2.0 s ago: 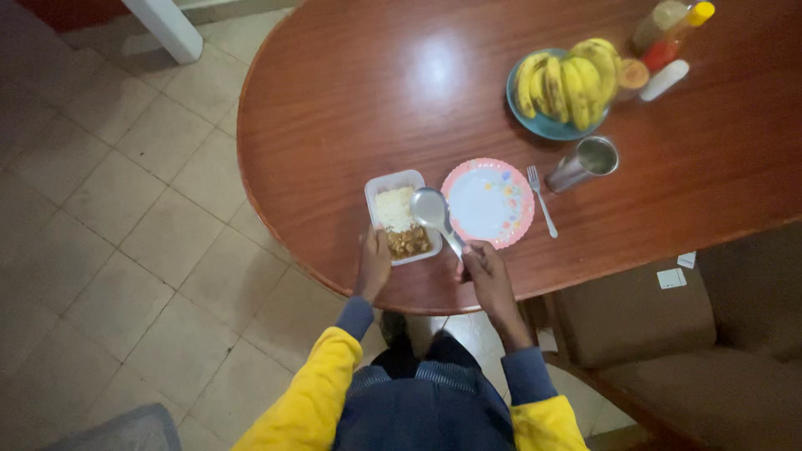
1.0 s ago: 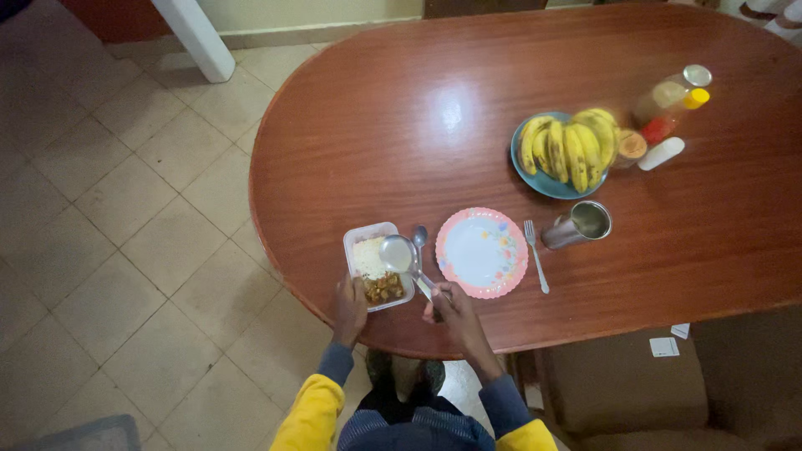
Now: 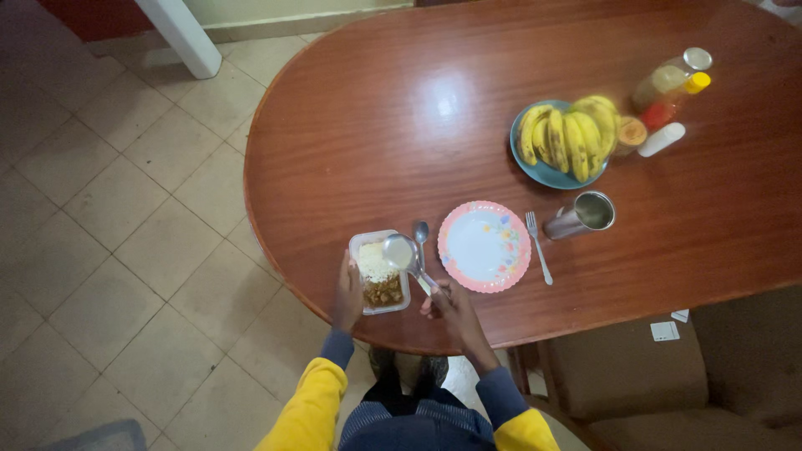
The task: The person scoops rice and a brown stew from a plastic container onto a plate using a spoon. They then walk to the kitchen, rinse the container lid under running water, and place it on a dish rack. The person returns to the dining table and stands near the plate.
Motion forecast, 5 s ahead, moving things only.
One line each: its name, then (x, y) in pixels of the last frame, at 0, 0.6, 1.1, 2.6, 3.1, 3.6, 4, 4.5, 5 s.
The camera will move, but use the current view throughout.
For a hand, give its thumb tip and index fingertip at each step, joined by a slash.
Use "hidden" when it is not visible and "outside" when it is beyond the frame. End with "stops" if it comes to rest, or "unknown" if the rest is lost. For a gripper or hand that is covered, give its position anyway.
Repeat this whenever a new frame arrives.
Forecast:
clear plastic food container: (380, 272) (379, 271) (373, 244) (391, 249) (398, 250) stops
left hand: (352, 256)/(349, 241) (356, 257)/(360, 246) (350, 228)/(353, 221) (375, 253)/(371, 248) (381, 253)/(378, 247) (384, 254)/(382, 246) (383, 255)/(382, 246) (377, 255)/(378, 242) (376, 254)/(377, 245)
right hand: (434, 288)/(430, 291) (439, 286)/(433, 284) (436, 276)/(430, 275) (438, 297)/(431, 271) (426, 286)/(423, 259) (417, 279)/(409, 261) (406, 272)/(404, 255) (420, 276)/(414, 261) (441, 281)/(433, 264)

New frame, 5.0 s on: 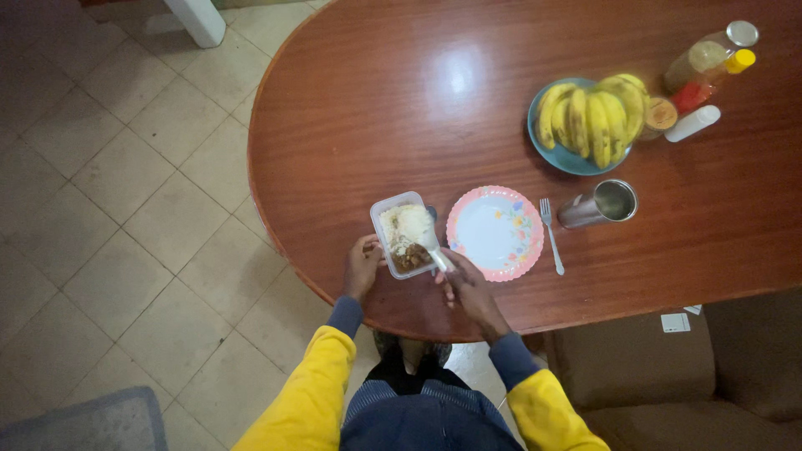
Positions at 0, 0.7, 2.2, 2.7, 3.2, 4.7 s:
large metal serving spoon: (429, 243) (493, 247) (428, 228) (432, 251) (423, 261) (422, 253)
right hand: (448, 268)/(441, 250) (498, 270)/(494, 252) (456, 264)/(444, 252) (444, 276)/(443, 252) (438, 279)/(428, 261) (440, 276)/(436, 262)

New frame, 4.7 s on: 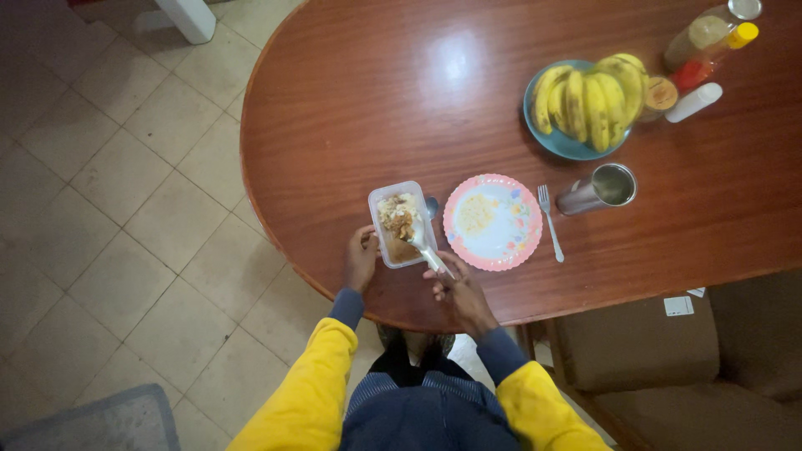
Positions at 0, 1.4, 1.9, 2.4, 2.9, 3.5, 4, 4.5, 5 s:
large metal serving spoon: (420, 244) (533, 215) (434, 241) (425, 254) (419, 248) (418, 232) (409, 237) (411, 238) (434, 235)
right hand: (438, 267)/(435, 253) (544, 264)/(544, 229) (463, 262)/(454, 247) (434, 262)/(428, 259) (427, 249)/(419, 249) (435, 239)/(428, 230) (419, 246)/(413, 234) (426, 250)/(419, 239) (458, 260)/(451, 249)

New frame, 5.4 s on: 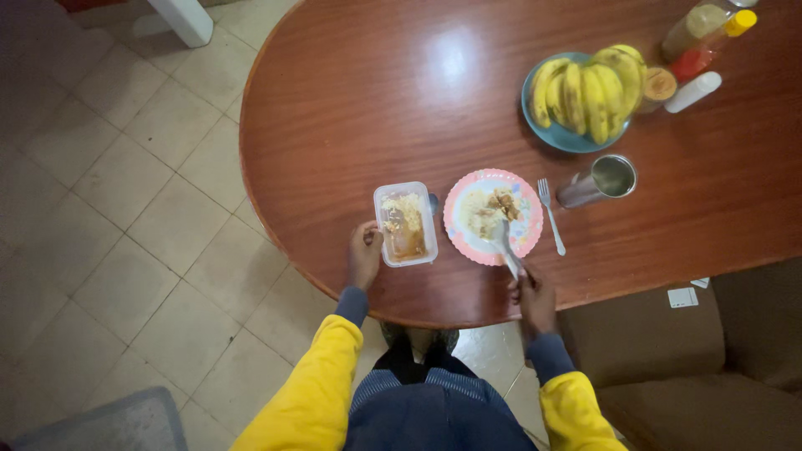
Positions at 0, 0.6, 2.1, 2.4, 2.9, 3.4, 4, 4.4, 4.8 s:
large metal serving spoon: (504, 246) (517, 236) (428, 210) (429, 221) (423, 218) (421, 235) (419, 258) (418, 261) (424, 249)
right hand: (519, 268)/(514, 259) (539, 286)/(535, 257) (464, 265)/(443, 223) (459, 260)/(442, 229) (451, 231)/(439, 213) (433, 227)/(438, 219) (454, 267)/(442, 263) (442, 273)/(431, 272) (456, 269)/(446, 268)

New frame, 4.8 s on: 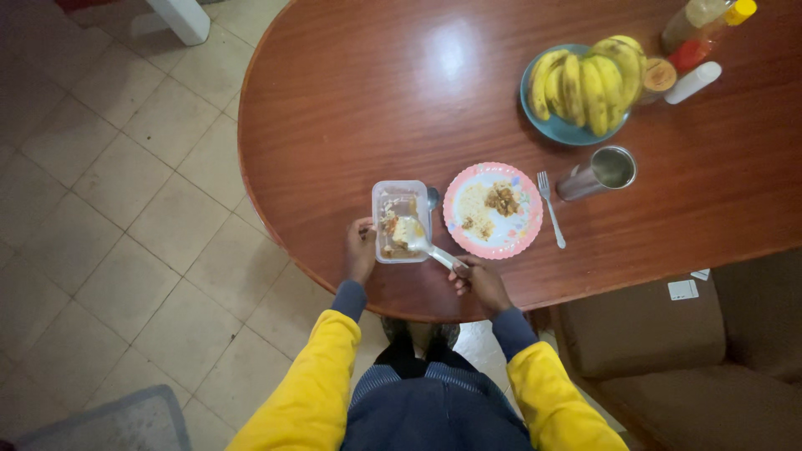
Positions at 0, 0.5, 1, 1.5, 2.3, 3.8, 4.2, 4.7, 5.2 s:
clear plastic food container: (401, 222) (406, 221) (408, 218) (409, 219) (411, 218) (518, 271) (545, 403) outside outside
large metal serving spoon: (424, 244) (511, 239) (529, 228) (531, 224) (469, 221) (515, 281) (530, 414) outside outside
left hand: (375, 222)/(374, 213) (380, 222)/(378, 215) (382, 220)/(380, 213) (385, 224)/(382, 220) (387, 224)/(385, 218) (490, 256)/(492, 247) (522, 362)/(529, 357) outside outside
right hand: (456, 263)/(447, 262) (535, 262)/(526, 256) (557, 279)/(549, 251) (554, 264)/(552, 248) (499, 262)/(495, 246) (524, 317)/(524, 308) outside/(534, 445) outside outside

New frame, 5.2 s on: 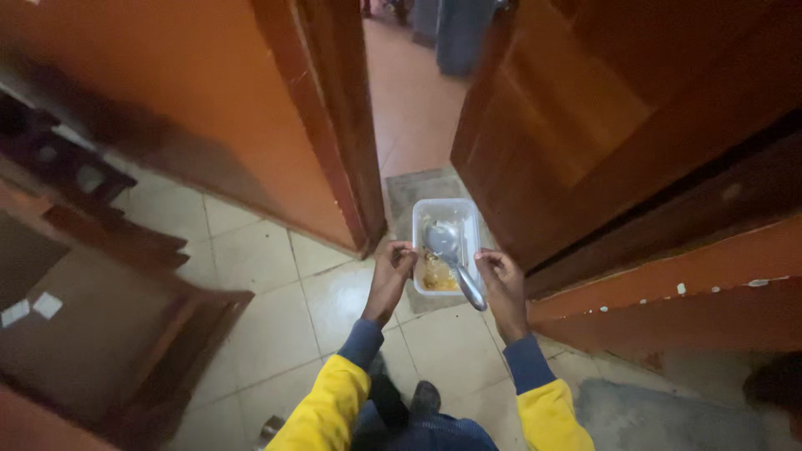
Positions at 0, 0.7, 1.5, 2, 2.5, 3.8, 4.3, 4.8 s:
clear plastic food container: (446, 247) (463, 108) outside outside outside outside outside outside
large metal serving spoon: (452, 261) (467, 118) outside outside outside outside outside outside
left hand: (413, 254)/(413, 247) (433, 98)/(433, 113) outside outside outside outside outside outside
right hand: (481, 258)/(479, 255) (496, 114)/(489, 121) outside outside outside outside outside outside

